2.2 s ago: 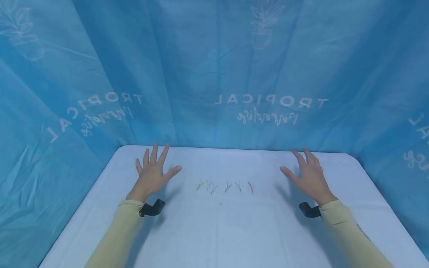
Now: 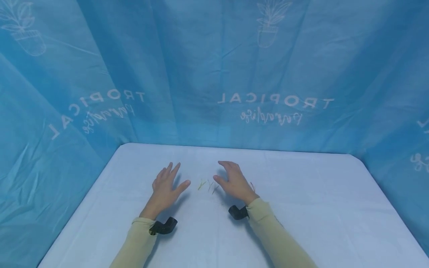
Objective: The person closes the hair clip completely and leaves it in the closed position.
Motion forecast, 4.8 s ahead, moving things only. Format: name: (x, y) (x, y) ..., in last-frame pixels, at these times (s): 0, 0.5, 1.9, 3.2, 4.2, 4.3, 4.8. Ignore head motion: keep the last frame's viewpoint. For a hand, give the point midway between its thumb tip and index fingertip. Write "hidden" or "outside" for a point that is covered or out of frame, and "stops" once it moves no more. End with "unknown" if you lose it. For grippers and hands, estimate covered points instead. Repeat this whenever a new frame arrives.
yellow hair clip: (201, 185) (201, 185) (201, 185) (199, 183) (195, 180) stops
left hand: (184, 173) (189, 176) (198, 188) (196, 186) (189, 181) stops
right hand: (218, 169) (211, 173) (204, 179) (202, 178) stops

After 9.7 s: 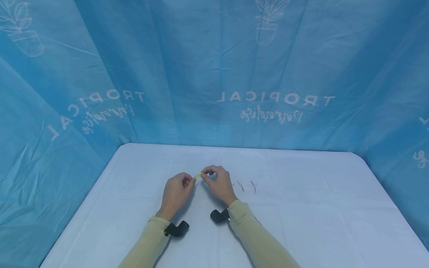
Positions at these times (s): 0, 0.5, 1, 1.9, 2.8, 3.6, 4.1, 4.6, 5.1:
yellow hair clip: (198, 176) (198, 176) (197, 177) (193, 181) stops
left hand: (194, 181) (195, 181) (195, 183) (192, 188) (193, 190) (192, 190) (194, 187) (197, 187) (204, 189)
right hand: (202, 173) (201, 173) (199, 171) (195, 174) (197, 177) (199, 173) (208, 170) (211, 173) (212, 177)

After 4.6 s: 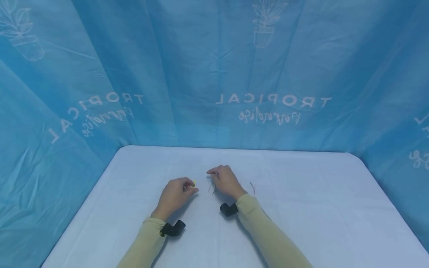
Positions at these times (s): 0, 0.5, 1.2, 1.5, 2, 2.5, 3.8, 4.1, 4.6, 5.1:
pale cream hair clip: (209, 187) (209, 187) (209, 187) (209, 187) (208, 186) (205, 182) (202, 181) stops
left hand: (196, 189) (203, 190) (208, 192) (209, 193) (208, 191) (203, 187) (198, 182) stops

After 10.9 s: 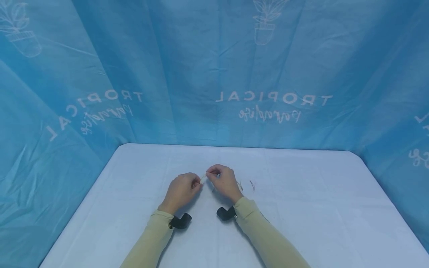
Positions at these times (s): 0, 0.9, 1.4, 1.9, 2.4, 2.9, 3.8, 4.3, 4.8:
left hand: (201, 185) (197, 187) (196, 188) (196, 189) (196, 188) (196, 187) (203, 184) (207, 186) (209, 190)
right hand: (209, 173) (202, 175) (199, 178) (201, 180) (201, 180) (207, 173) (218, 174) (217, 177) (216, 181)

